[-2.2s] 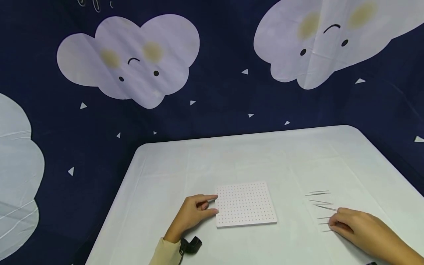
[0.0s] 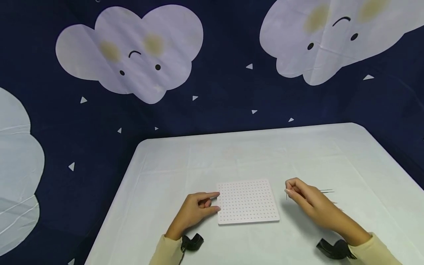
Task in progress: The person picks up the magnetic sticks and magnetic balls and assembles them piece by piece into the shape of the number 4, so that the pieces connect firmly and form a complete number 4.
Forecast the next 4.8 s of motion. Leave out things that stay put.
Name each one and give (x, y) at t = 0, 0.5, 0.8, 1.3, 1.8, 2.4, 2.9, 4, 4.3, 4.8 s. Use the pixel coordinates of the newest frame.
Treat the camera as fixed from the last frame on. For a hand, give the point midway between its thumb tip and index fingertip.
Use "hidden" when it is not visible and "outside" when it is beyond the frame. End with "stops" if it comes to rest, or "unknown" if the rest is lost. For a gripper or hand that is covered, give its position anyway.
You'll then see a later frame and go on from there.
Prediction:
thin metal needle: (286, 192) (271, 190) (271, 190) (271, 189) (268, 190) stops
right hand: (289, 193) (274, 188) (273, 188) (274, 189) (271, 189) (268, 190) (270, 193) (278, 193) (313, 198) (334, 213)

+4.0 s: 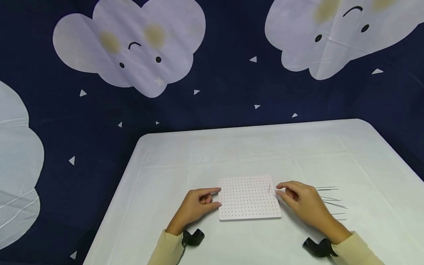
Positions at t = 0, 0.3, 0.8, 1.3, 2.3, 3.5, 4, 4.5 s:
thin metal needle: (341, 219) (341, 219) (341, 219) (341, 219) (330, 219) (330, 218) (314, 202) (290, 187)
right hand: (280, 191) (315, 196) (337, 212) (340, 225) (338, 220) (339, 220) (321, 207) (293, 194)

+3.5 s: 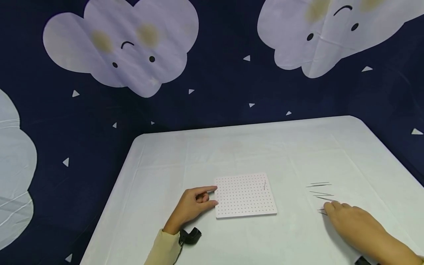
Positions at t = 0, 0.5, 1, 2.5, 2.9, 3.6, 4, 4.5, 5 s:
thin metal needle: (322, 213) (307, 198) (283, 184) (247, 192) (248, 193) (254, 197) stops
right hand: (332, 215) (314, 203) (287, 190) (250, 195) (251, 196) (256, 199) (256, 200) (255, 200) (282, 213)

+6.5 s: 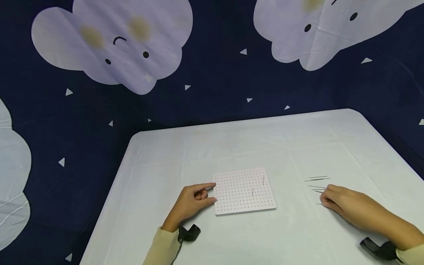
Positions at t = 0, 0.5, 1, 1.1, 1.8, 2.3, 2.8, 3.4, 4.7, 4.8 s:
thin metal needle: (320, 204) (320, 205) (318, 201) (317, 197) (288, 185) (275, 184) (265, 186) (265, 189) stops
right hand: (326, 206) (326, 206) (321, 202) (319, 200) (293, 191) (279, 190) (269, 190) stops

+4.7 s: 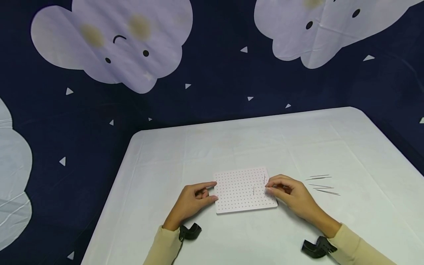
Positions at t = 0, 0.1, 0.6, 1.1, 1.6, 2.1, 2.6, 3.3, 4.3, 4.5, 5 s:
thin metal needle: (319, 185) (319, 185) (319, 185) (319, 185) (319, 185) (319, 185) (319, 185) (319, 185) (313, 184) (313, 183) (311, 178)
right hand: (269, 189) (268, 189) (268, 189) (269, 188) (268, 191) (270, 192) (309, 184) (320, 184) (322, 182) (321, 179) (317, 181)

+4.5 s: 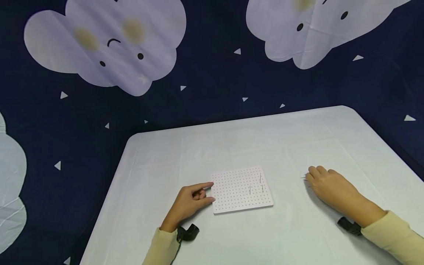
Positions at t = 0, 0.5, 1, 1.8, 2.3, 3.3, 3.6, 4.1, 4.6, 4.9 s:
thin metal needle: (306, 180) (305, 176) (298, 171) (275, 179) (268, 185) stops
right hand: (315, 177) (310, 179) (300, 173) (278, 182) (270, 184) (268, 182) (268, 182) (268, 182) (266, 184) (271, 183)

